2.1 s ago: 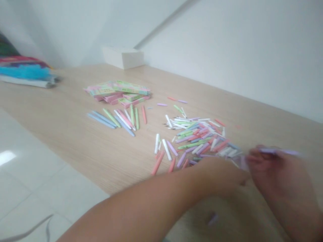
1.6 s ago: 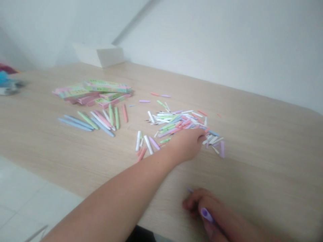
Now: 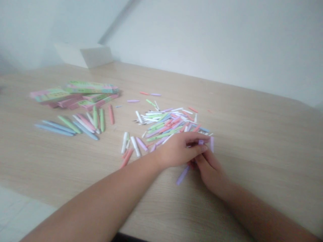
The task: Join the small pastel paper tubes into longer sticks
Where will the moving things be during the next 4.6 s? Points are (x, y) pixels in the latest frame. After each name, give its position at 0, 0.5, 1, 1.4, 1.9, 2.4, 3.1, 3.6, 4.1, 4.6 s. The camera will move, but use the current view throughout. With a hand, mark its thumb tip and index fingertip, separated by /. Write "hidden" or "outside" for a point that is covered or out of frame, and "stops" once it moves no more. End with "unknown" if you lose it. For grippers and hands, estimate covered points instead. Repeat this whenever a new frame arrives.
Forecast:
purple pen barrel tube: (201, 143) (188, 126) (190, 134) (191, 140) (192, 148) hidden hidden (178, 124) (178, 127) (181, 130)
purple pen barrel tube: (183, 175) (183, 175) (185, 176) (183, 151) hidden hidden hidden hidden hidden hidden
purple pen barrel tube: (212, 144) (212, 144) (212, 144) (212, 144) (212, 140) (200, 142) (198, 150) (197, 152) (187, 150) (187, 150)
left hand: (207, 148)/(209, 139) (193, 124)/(194, 121) (184, 116)/(178, 126) (183, 116)/(179, 126) (197, 151)/(190, 152) (182, 151)/(186, 150) (184, 136)/(185, 136) (187, 125)/(189, 123) (188, 128)/(190, 127) (191, 132)/(191, 131)
right hand: (195, 149)/(192, 157) (198, 150)/(203, 138) (191, 177)/(192, 180) (196, 152)/(192, 149) (208, 143)/(215, 148) (201, 145)/(203, 147) (192, 124)/(186, 125) (193, 162)/(192, 142) (215, 153)/(215, 135) (266, 162)/(264, 149)

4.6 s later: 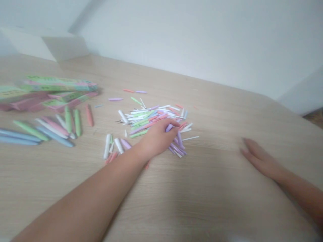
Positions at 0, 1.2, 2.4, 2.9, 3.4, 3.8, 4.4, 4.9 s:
purple pen barrel tube: (169, 128) (168, 126) (152, 110) (154, 111) (155, 113) stops
purple pen barrel tube: (178, 149) (178, 149) (153, 139) stops
left hand: (178, 128)/(179, 127) (173, 128)/(177, 131) (156, 111)/(161, 110) (157, 112)/(162, 112) (158, 113)/(163, 113) (159, 115)/(164, 114) stops
right hand: (243, 150)/(242, 139) (178, 125)/(177, 114) (156, 149)/(151, 140) (153, 162)/(141, 163) (149, 166)/(142, 165) (146, 164)/(141, 164) (146, 160)/(137, 161) (146, 164)/(137, 171)

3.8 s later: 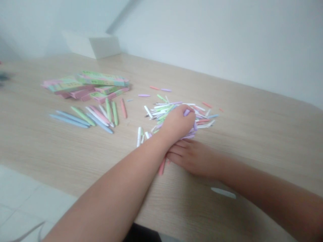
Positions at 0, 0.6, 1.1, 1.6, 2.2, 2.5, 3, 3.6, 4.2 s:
purple pen barrel tube: (187, 112) (185, 111) (186, 113) (186, 112) (188, 115) (189, 118) (208, 153) hidden hidden
left hand: (190, 114)/(194, 114) (189, 113)/(192, 114) (189, 115)/(193, 116) (190, 113)/(193, 114) (192, 117)/(196, 117) (194, 120)/(197, 120) (208, 155)/(205, 156) (204, 151)/(201, 153) (205, 149)/(203, 152)
right hand: (174, 160)/(167, 158) (174, 156)/(165, 155) (175, 159)/(166, 164) (194, 154)/(189, 151) (260, 157)/(256, 159) (246, 158)/(243, 156) (218, 137)/(216, 132) (194, 114)/(193, 113) (199, 113)/(196, 116)

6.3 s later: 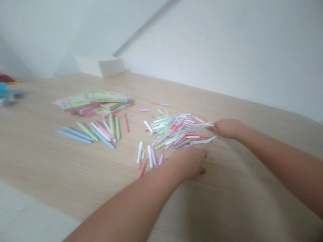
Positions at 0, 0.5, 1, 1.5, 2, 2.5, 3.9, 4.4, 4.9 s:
purple pen barrel tube: hidden hidden hidden (206, 159) (199, 149) (197, 144) (198, 148) (200, 149) (202, 151)
purple tapered pen tube: hidden hidden (203, 180) (203, 180) (212, 196) (211, 165) (213, 167) stops
thin white pen refill: (207, 125) (211, 129) (209, 153) (210, 160) (211, 153) (212, 148) (210, 153) (210, 154) (212, 156)
left hand: (204, 170)/(202, 160) (211, 167)/(203, 154) (199, 150)/(199, 151) (214, 162)/(211, 159) (201, 149)/(201, 151) (202, 143)/(201, 146) (202, 148)/(202, 150) (201, 150)/(202, 152) (201, 152)/(204, 153)
right hand: (208, 126)/(217, 132) (220, 132)/(221, 140) (216, 155)/(219, 167) (211, 168)/(209, 172) (210, 199)/(215, 188) (208, 167)/(214, 173) (215, 157)/(217, 140) (215, 159)/(214, 142) (217, 161)/(211, 156)

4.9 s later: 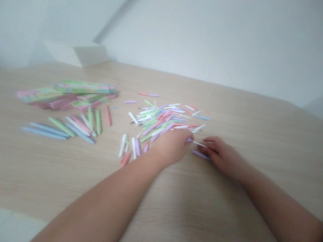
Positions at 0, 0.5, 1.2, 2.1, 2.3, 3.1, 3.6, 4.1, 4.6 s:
purple pen barrel tube: (189, 140) (186, 140) (189, 148) (187, 143) (187, 143) (192, 149) stops
purple tapered pen tube: (200, 155) (200, 155) (199, 153) (217, 143) (218, 143) (203, 150) (203, 151) (202, 150) (198, 149)
left hand: (187, 141)/(191, 142) (192, 145)/(190, 142) (190, 149)/(187, 150) (192, 144)/(186, 146) (192, 145)/(186, 146) (192, 152)/(188, 152) (192, 151)/(187, 153) (192, 150)/(187, 153) (195, 153)/(188, 153)
right hand: (204, 148)/(200, 145) (210, 150)/(202, 147) (205, 154)/(195, 151) (212, 146)/(211, 141) (213, 146)/(213, 141) (201, 152)/(195, 150) (201, 153)/(195, 150) (202, 153)/(197, 149) (200, 150)/(197, 151)

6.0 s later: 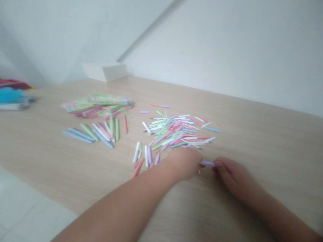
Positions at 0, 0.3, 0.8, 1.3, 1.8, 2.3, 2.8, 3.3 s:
purple pen barrel tube: (203, 163) (203, 162) (201, 160) (196, 137) (124, 124) (111, 130) hidden hidden
purple tapered pen tube: (211, 164) (213, 163) (211, 161) (212, 154) (125, 132) (113, 136) hidden hidden
left hand: (203, 165)/(196, 164) (203, 165)/(195, 164) (203, 166)/(196, 162) (192, 129)/(192, 126) (119, 109)/(120, 108) (105, 111)/(105, 110) (102, 111)/(103, 109) (122, 117)/(121, 115)
right hand: (215, 164)/(216, 171) (216, 167)/(214, 166) (213, 163)/(210, 163) (211, 165)/(209, 156) (200, 177)/(198, 154) stops

